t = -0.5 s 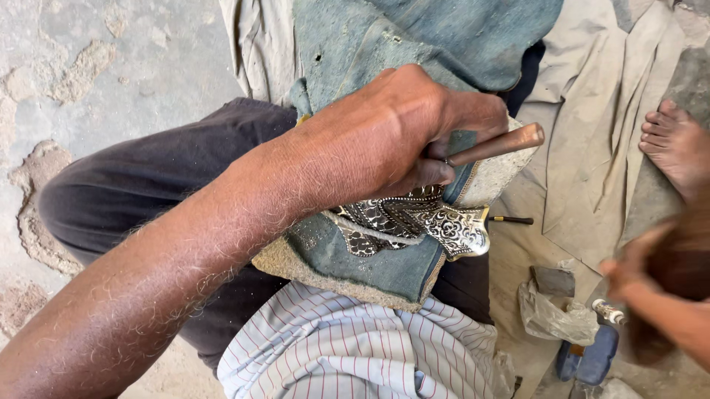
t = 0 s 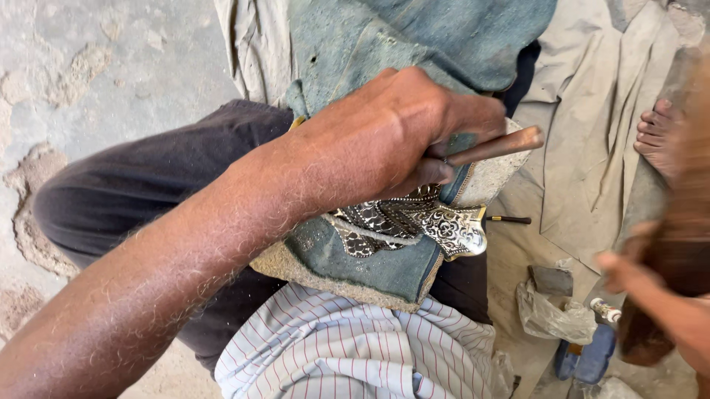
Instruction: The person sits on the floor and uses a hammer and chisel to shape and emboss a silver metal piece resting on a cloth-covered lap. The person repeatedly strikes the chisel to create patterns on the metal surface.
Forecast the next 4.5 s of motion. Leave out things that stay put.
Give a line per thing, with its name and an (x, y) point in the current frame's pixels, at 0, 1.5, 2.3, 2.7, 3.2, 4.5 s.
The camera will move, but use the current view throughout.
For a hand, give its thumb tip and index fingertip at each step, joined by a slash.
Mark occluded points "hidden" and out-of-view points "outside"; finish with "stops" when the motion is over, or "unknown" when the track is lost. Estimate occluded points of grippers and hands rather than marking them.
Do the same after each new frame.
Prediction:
metal chisel: (494, 147) (494, 153) (495, 153) (493, 150) (492, 149) (499, 166)
wooden mallet stick: (679, 227) (588, 186) (642, 168) (637, 241) (621, 177) (599, 192)
left hand: (451, 177)/(499, 130) (466, 174)/(494, 134) (461, 178)/(498, 136) (453, 175)/(488, 136) (454, 177)/(487, 136) (455, 188)/(512, 140)
right hand: (610, 270)/(626, 274) (588, 248)/(600, 218) (602, 233)/(604, 220) (596, 222)/(611, 213) (584, 227)/(593, 216) (593, 261)/(606, 250)

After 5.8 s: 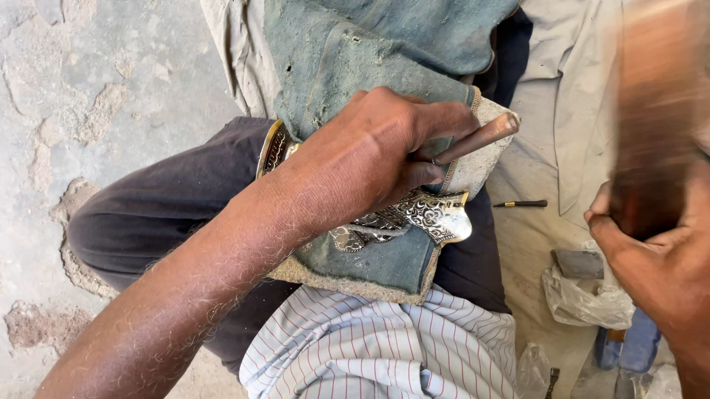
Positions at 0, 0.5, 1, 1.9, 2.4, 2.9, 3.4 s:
wooden mallet stick: (655, 122) (663, 129) (605, 151) (672, 129) (654, 127) (686, 144) (632, 139)
left hand: (442, 171)/(487, 119) (439, 169)/(481, 112) (437, 170)/(485, 112) (434, 167)/(475, 123) (439, 171)/(470, 114) stops
right hand: (603, 215)/(623, 188) (616, 219)/(621, 215) (598, 223)/(612, 190) (629, 215)/(635, 219) (634, 221)/(635, 222) (642, 204)/(643, 200) (645, 203)/(653, 208)

